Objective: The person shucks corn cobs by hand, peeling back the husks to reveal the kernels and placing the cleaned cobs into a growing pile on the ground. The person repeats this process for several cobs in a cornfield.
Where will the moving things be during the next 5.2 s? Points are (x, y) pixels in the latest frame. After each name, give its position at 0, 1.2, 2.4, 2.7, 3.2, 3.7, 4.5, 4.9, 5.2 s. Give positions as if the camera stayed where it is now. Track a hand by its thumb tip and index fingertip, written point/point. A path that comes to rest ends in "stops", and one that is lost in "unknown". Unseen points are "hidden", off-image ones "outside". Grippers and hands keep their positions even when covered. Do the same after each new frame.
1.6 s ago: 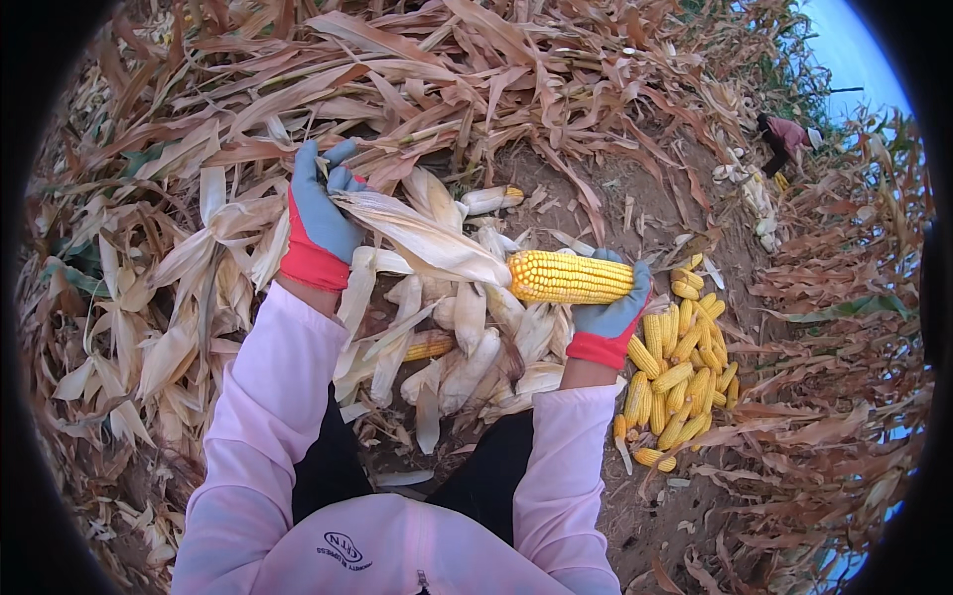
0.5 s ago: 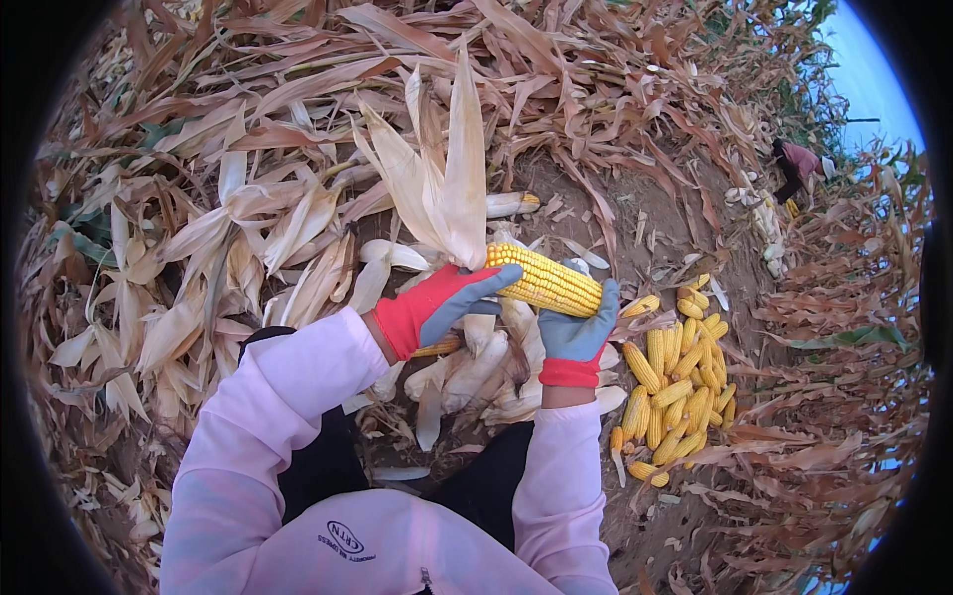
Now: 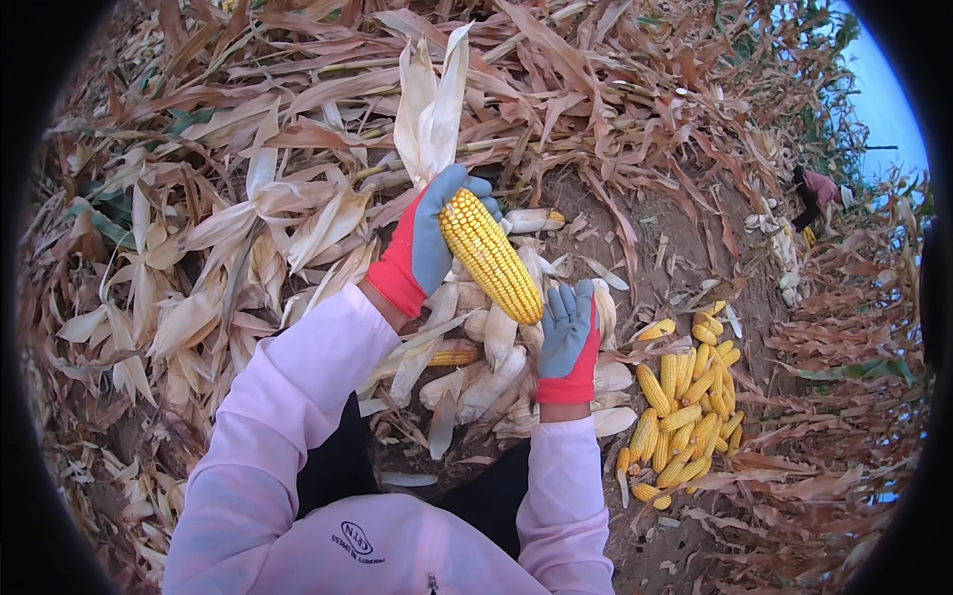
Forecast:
large yellow corn cob: (490, 256) (441, 313) (446, 329) (452, 344) (445, 398) (454, 403) (468, 304) (484, 316) (472, 339)
left hand: (453, 170)/(484, 189) (512, 340)/(508, 299) (513, 336)/(505, 296) (495, 374)/(479, 334) (501, 426)/(524, 403) (495, 432)/(510, 391) (494, 230)/(502, 233) (485, 201)/(508, 202) (379, 146)/(395, 134)
right hand: (592, 295)/(576, 282) (593, 290)/(596, 263) (545, 325)/(554, 299) (529, 325)/(539, 301) (576, 352)/(533, 326) (586, 316)/(561, 316) (510, 283)/(472, 269) (488, 338)/(464, 327) (482, 359)/(461, 352)

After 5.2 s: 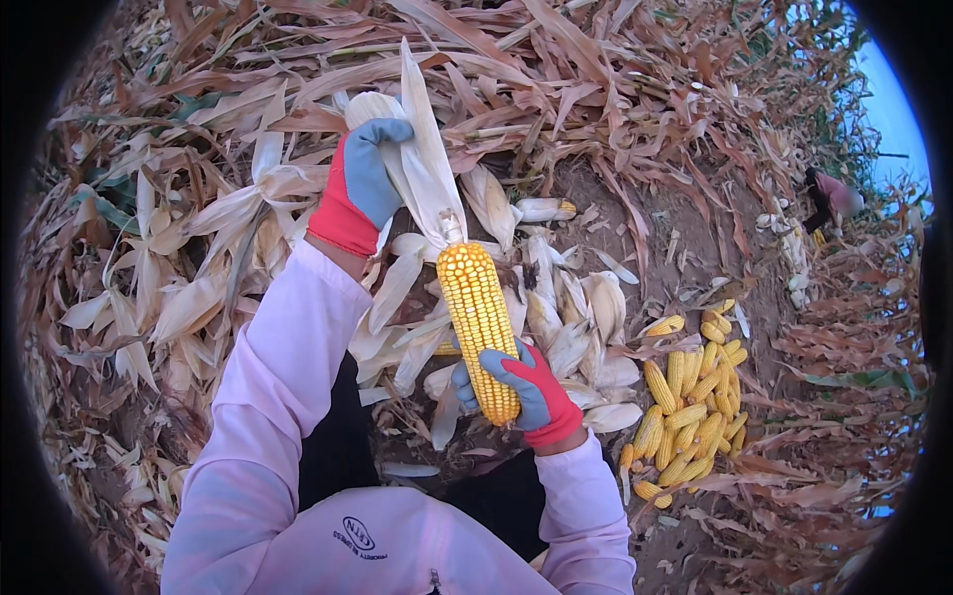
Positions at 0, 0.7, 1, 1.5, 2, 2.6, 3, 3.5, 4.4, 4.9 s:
large yellow corn cob: (479, 330) (499, 307) (473, 305) (491, 346) (494, 361) (476, 386) (494, 322) (491, 278) (492, 329) (491, 367)
left hand: (386, 128)/(404, 116) (532, 256)/(538, 256) (516, 309)/(517, 250) (546, 331)/(545, 312) (548, 307)/(558, 321) (521, 414)/(558, 375) (533, 280)/(560, 271) (487, 186)/(504, 205) (540, 327)/(537, 286) (547, 336)/(545, 339)
right hand: (489, 351)/(468, 343) (499, 321)/(483, 308) (581, 292)/(565, 269) (631, 293)/(603, 263) (623, 324)/(580, 281) (642, 299)/(617, 295) (524, 276)/(496, 265) (467, 325)/(497, 288) (596, 276)/(582, 252) (638, 294)/(597, 309)

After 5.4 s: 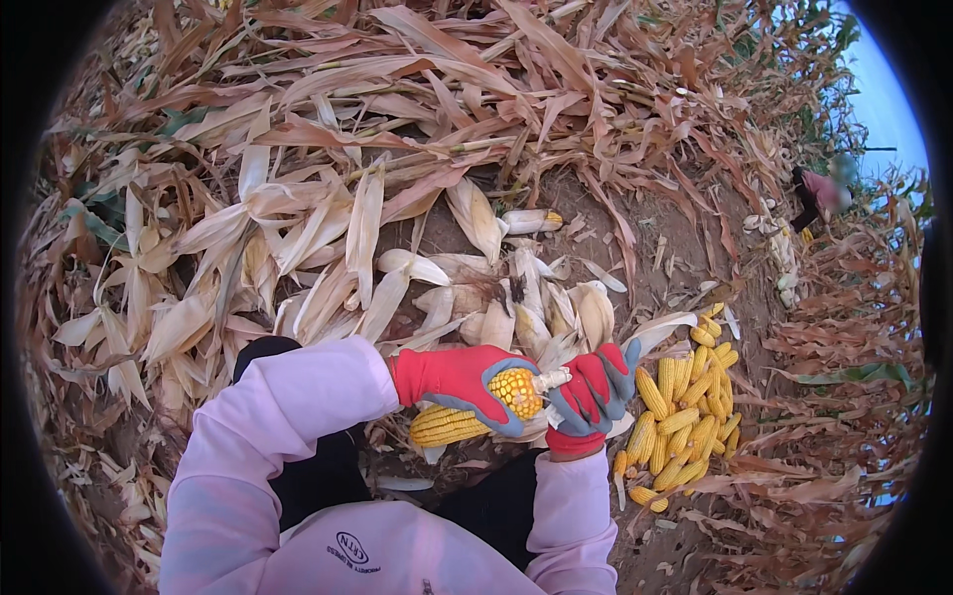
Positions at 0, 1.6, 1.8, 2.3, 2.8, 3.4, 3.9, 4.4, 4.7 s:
large yellow corn cob: (474, 411) (446, 331) (439, 307) (462, 314) (486, 307) (542, 321) (528, 326) (525, 327) (522, 329)
left hand: (511, 430)/(542, 390) (455, 244)/(490, 266) (436, 216)/(456, 240) (455, 224)/(471, 248) (507, 318)/(504, 293) (503, 364)/(505, 306) (497, 366)/(500, 325) (500, 368)/(492, 333) (500, 371)/(491, 332)
right hand: (630, 338)/(621, 375) (505, 291)/(462, 284) (505, 307)/(445, 310) (496, 330)/(440, 355) (547, 316)/(517, 314) (572, 304)/(543, 297) (538, 313)/(511, 304) (535, 315)/(506, 311) (534, 316)/(504, 310)

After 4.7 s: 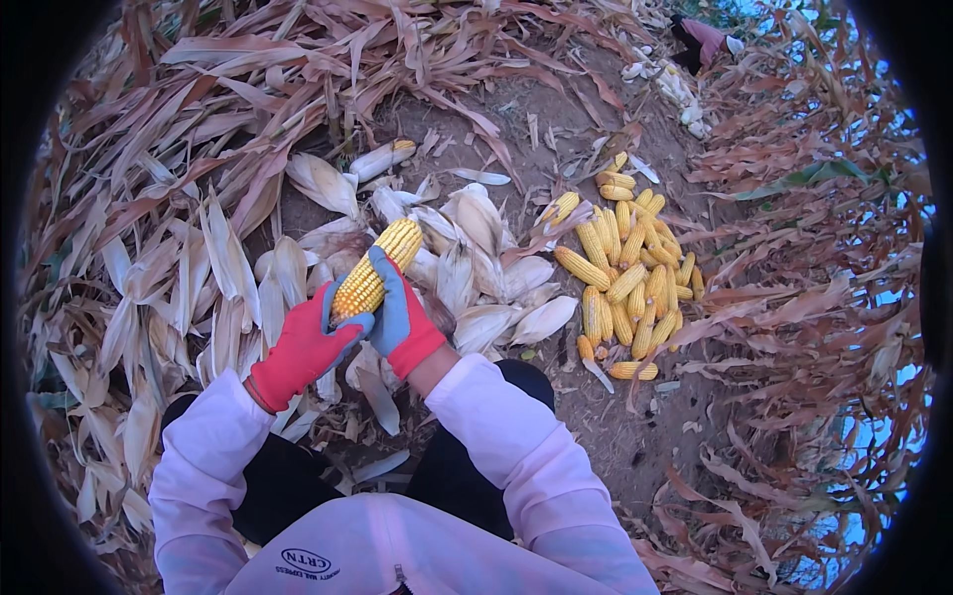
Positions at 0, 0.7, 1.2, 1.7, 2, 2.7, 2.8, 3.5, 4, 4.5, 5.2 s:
large yellow corn cob: (375, 271) (374, 270) (446, 231) (451, 247) (639, 237) hidden hidden hidden hidden (548, 353) (548, 353)
corn ear in pale husk with yellow tip: (381, 159) (381, 159) (381, 159) (381, 159) (381, 159) (381, 159) (381, 159) (388, 164) (384, 146) (322, 223) (309, 271)
left hand: (365, 323)/(348, 288) (363, 326)/(345, 291) (349, 316)/(342, 280) (350, 314)/(344, 282) (353, 319)/(345, 281) (297, 483)/(283, 406) (276, 485)/(258, 407) (223, 445)/(219, 388) (274, 493)/(258, 416) (300, 225)/(310, 206) (286, 220)/(311, 224)
right hand: (381, 252)/(357, 260) (377, 253)/(353, 261) (467, 208)/(443, 204) (479, 222)/(452, 217) (664, 245)/(635, 213) (390, 213)/(391, 213) (376, 204)/(377, 207) (368, 160)/(406, 172) (398, 146)/(391, 147) (348, 301)/(376, 207) (326, 356)/(342, 270)

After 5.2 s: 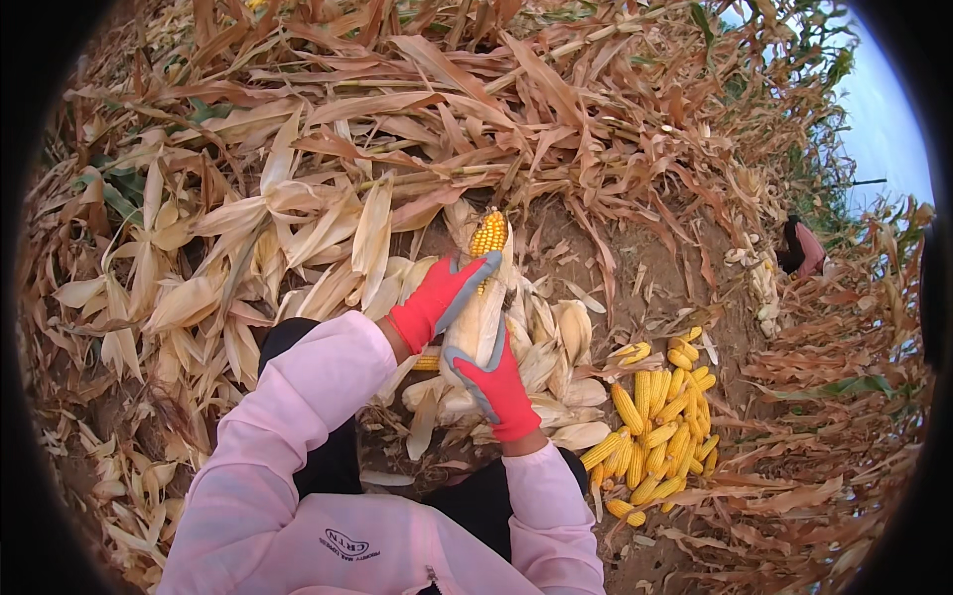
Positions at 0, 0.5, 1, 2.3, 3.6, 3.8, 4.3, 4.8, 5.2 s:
corn ear in pale husk with yellow tip: (478, 297) (514, 329) (559, 312) (459, 248) (441, 201) (473, 219) (522, 255) (509, 258) (497, 262)
left hand: (489, 253)/(490, 266) (437, 202)/(433, 198) (474, 240)/(461, 226) (459, 218)/(472, 224) (417, 169)/(483, 184) (456, 188)/(505, 211) (485, 224)/(511, 227) (520, 266)/(523, 257) (509, 268)/(515, 263)
right hand: (454, 362)/(493, 311) (532, 378)/(504, 357) (574, 347)/(540, 335) (541, 305)/(541, 281) (582, 296)/(562, 287) (538, 287)/(531, 274) (521, 318)/(495, 298) (483, 327)/(523, 291) (466, 331)/(524, 295)

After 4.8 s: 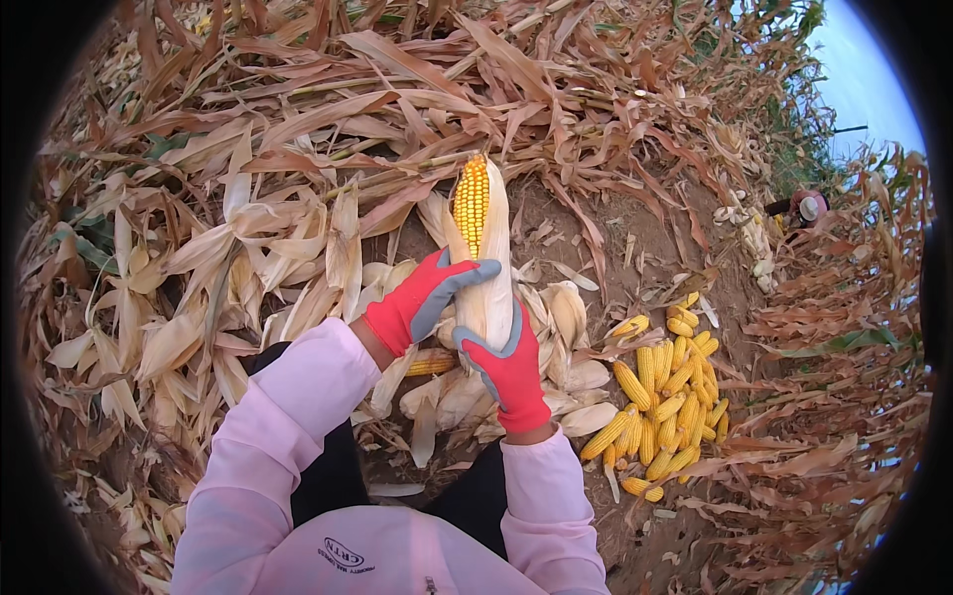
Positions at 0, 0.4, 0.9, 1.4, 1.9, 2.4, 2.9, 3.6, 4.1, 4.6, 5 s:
corn ear in pale husk with yellow tip: (481, 256) (468, 261) (474, 260) (460, 249) (490, 290) (488, 296) (441, 259) (416, 245) (429, 257) (430, 252) (457, 253)
left hand: (492, 264)/(497, 251) (480, 268)/(489, 259) (484, 276)/(489, 248) (485, 271)/(478, 232) (499, 335)/(484, 261) (490, 336)/(482, 267) (451, 242)/(457, 237) (422, 220)/(424, 220) (430, 234)/(451, 235) (434, 234)/(473, 235) (455, 249)/(471, 217)
right hand: (462, 335)/(502, 288) (446, 340)/(504, 292) (458, 333)/(480, 294) (445, 325)/(501, 284) (504, 300)/(516, 277) (531, 301)/(520, 297) (605, 307)/(583, 296) (483, 294)/(477, 286) (525, 297)/(505, 314) (481, 286)/(442, 271) (442, 323)/(456, 293)

